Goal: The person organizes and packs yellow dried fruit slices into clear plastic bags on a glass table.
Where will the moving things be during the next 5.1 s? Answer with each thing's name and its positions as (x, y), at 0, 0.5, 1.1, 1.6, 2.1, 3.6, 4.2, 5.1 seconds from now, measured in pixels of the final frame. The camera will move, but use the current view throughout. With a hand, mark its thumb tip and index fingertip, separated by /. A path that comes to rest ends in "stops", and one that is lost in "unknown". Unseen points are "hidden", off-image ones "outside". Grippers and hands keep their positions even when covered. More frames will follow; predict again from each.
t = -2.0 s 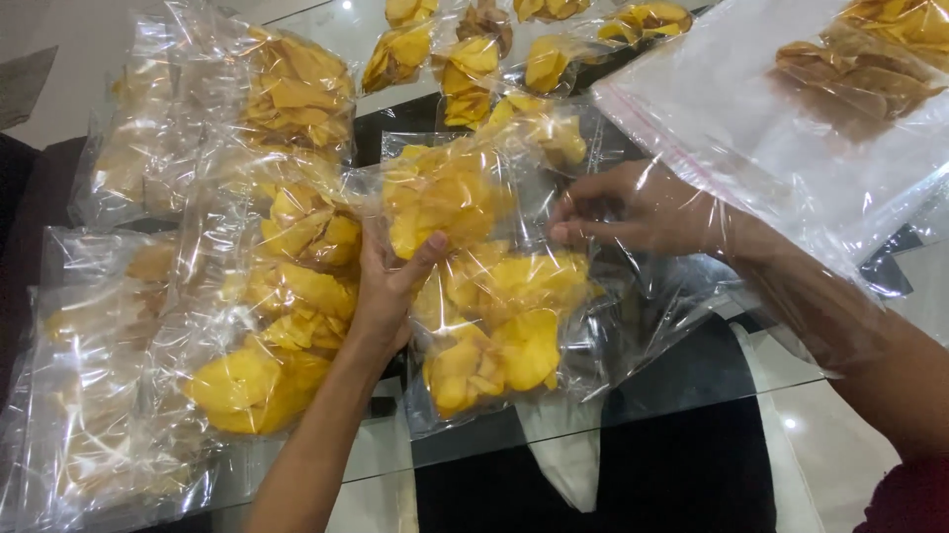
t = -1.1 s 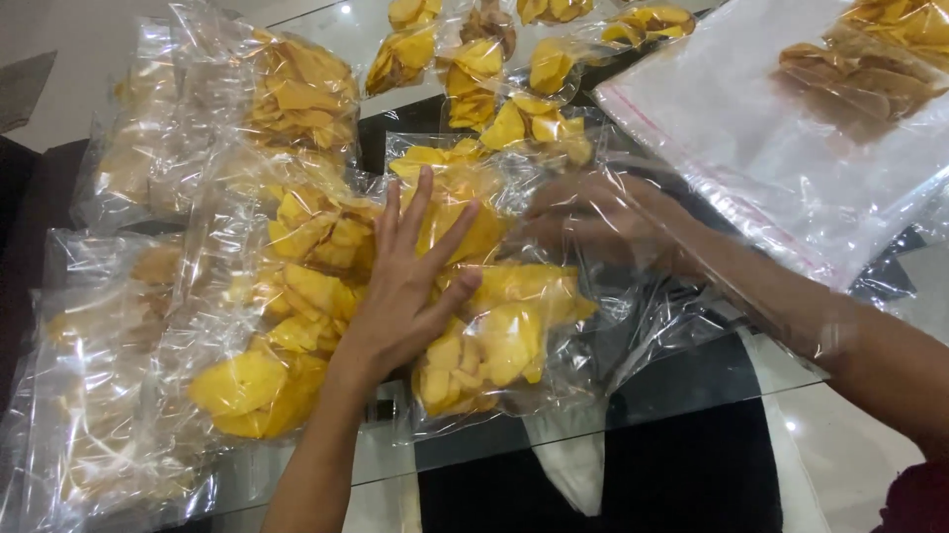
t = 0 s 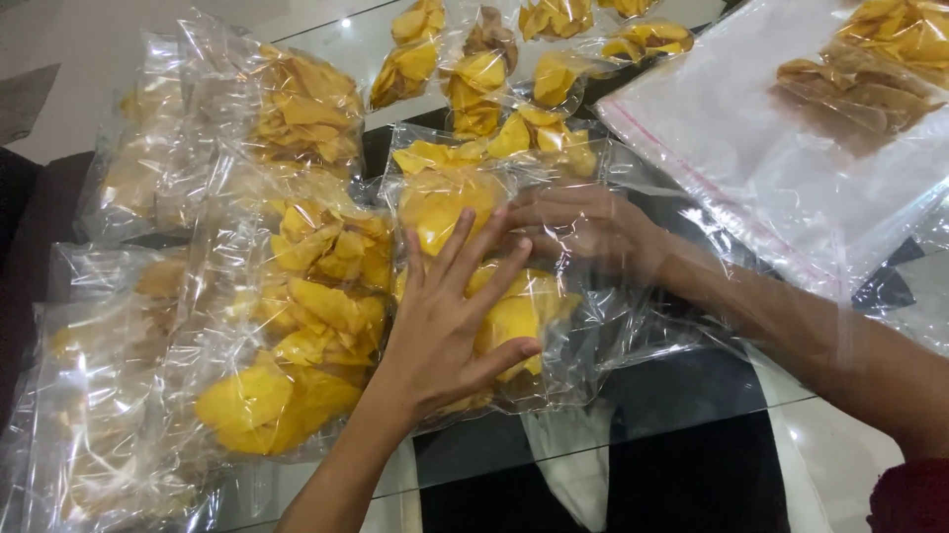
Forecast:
left hand: (542, 345)/(532, 241) (541, 346)/(543, 252) (537, 342)/(520, 237) (536, 336)/(508, 233) (472, 299)/(468, 211) (514, 305)/(475, 212) (516, 307)/(481, 216) (480, 292)/(465, 207)
right hand: (522, 263)/(506, 239) (524, 275)/(494, 236) (519, 255)/(491, 244) (551, 238)/(518, 220) (563, 274)/(544, 259) (544, 262)/(551, 251) (516, 274)/(522, 275) (542, 303)/(513, 270)

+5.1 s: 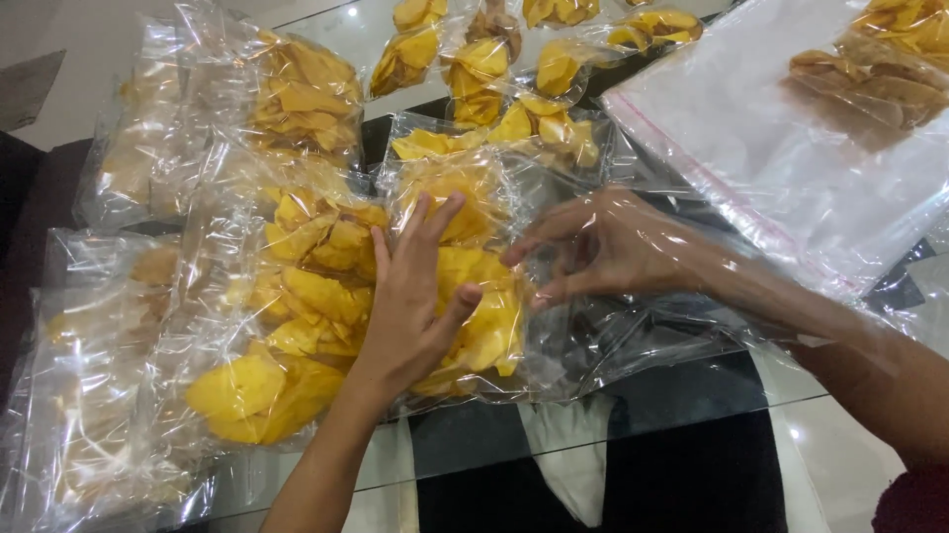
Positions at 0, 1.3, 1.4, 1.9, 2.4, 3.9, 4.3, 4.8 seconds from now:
large clear plastic bag holding packets of yellow fruit slices: (507, 277) (511, 277) (510, 276) (510, 275) (509, 277) (534, 281) (533, 274) (530, 255)
left hand: (474, 286)/(462, 199) (495, 293)/(477, 203) (494, 294)/(475, 203) (493, 292)/(474, 201) (494, 292)/(472, 201) (568, 384)/(568, 256) (552, 178)/(523, 151) (446, 71)/(443, 71)
right hand: (539, 298)/(510, 264) (555, 325)/(567, 336) (550, 313)/(538, 307) (546, 341)/(486, 294) (526, 311)/(517, 330) (646, 269)/(602, 246) outside (716, 328)/(714, 246)

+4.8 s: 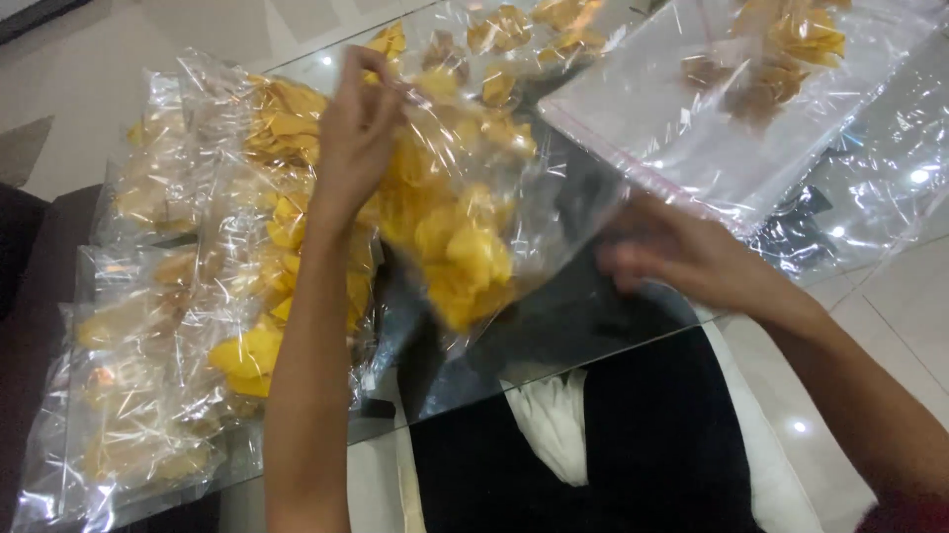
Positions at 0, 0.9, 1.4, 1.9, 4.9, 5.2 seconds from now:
large clear plastic bag holding packets of yellow fruit slices: (474, 215) (475, 161) (483, 151) (468, 154) (492, 273) (498, 293)
left hand: (394, 81)/(392, 81) (345, 131)/(315, 110) (342, 116)/(306, 108) (316, 111)/(270, 104) (422, 235)/(404, 204) (454, 234)/(466, 192)
right hand: (618, 253)/(617, 197) (535, 23)/(527, 16) (561, 25)/(561, 26) (604, 7)/(562, 3) unknown

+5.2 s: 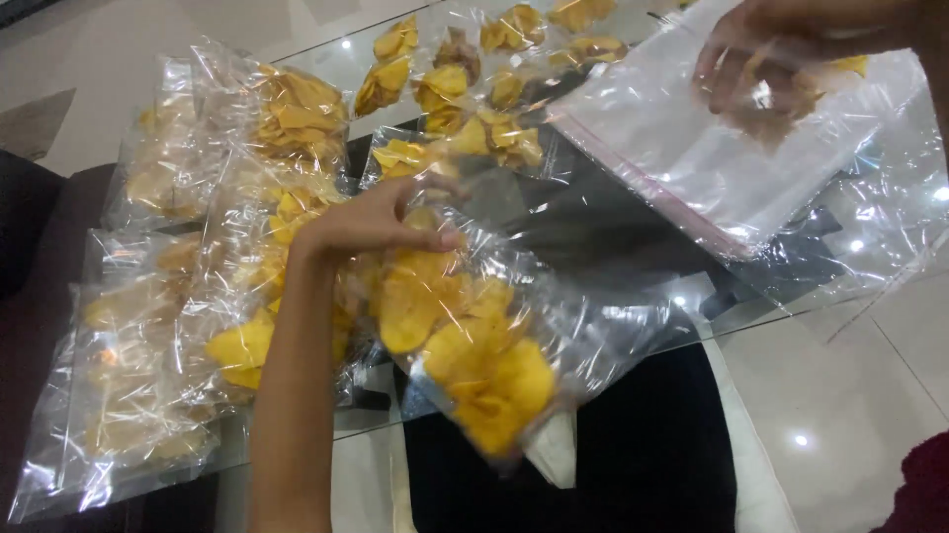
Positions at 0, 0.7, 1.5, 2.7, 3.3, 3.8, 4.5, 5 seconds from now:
large clear plastic bag holding packets of yellow fruit slices: (497, 303) (490, 280) (482, 291) (478, 286) (476, 292) (475, 293) (469, 290) (461, 290)
left hand: (453, 247)/(469, 202) (472, 218)/(478, 168) (446, 215)/(462, 171) (463, 220)/(455, 147) (456, 206)/(446, 167) (439, 218)/(437, 188) stops
right hand: (859, 6)/(839, 14) (762, 65)/(728, 118) (503, 259)/(494, 242) (478, 221)/(475, 204) (460, 219)/(458, 221) (460, 216)/(467, 202) (492, 247)/(492, 251) (479, 252)/(487, 252)

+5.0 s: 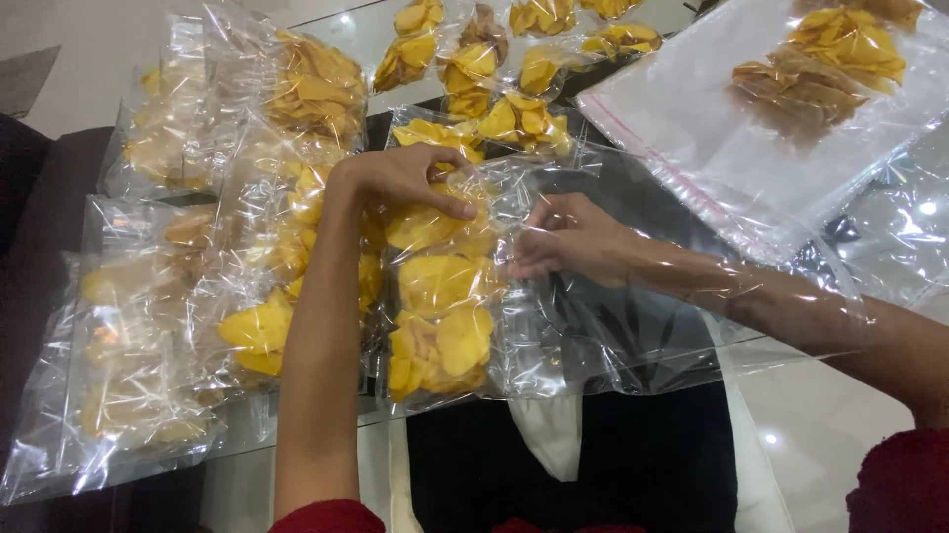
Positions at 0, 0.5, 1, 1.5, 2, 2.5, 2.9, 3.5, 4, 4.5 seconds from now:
right hand: (514, 239)/(520, 240) (522, 248)/(528, 223) (497, 313)/(474, 288) (512, 268)/(495, 276) (501, 269)/(510, 243) (498, 298)/(476, 210) (495, 293)/(506, 280) (508, 311)/(501, 304) (508, 361)/(437, 331) (510, 311)/(477, 298)

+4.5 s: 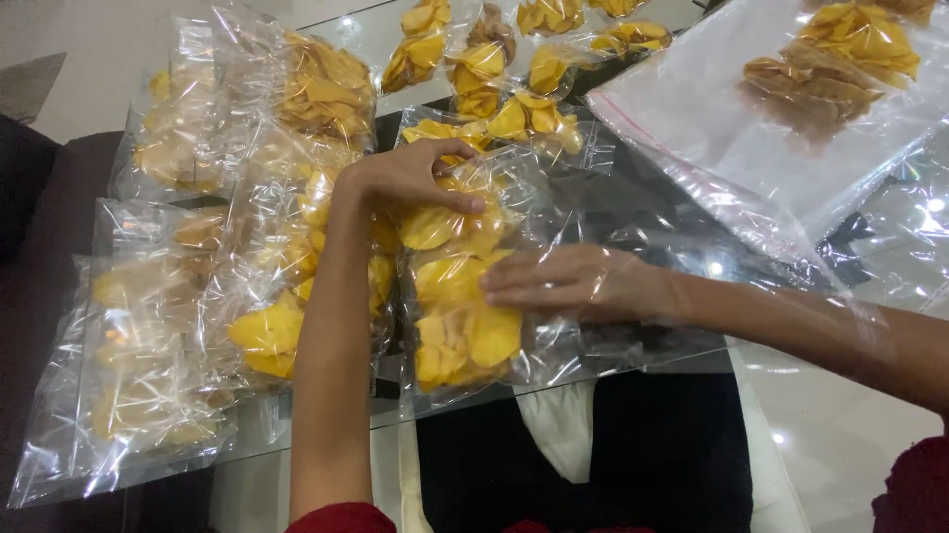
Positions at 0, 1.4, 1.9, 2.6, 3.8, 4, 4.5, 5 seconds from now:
large clear plastic bag holding packets of yellow fruit slices: (501, 271) (509, 268) (533, 214) (524, 183) (541, 149) (542, 141) (542, 151) (539, 162)
left hand: (481, 210)/(479, 158) (488, 207)/(482, 160) (485, 168)/(475, 96) (468, 189)/(406, 121) (430, 192)/(391, 121) (401, 159)/(394, 121) (376, 118)/(373, 111) (390, 127)/(383, 106)
right hand: (526, 311)/(494, 297) (506, 310)/(500, 292) (561, 172)/(555, 158) (599, 165)/(580, 168) (612, 35)/(597, 51) (616, 21)/(601, 27) (655, 29)/(641, 31) (656, 54)/outside

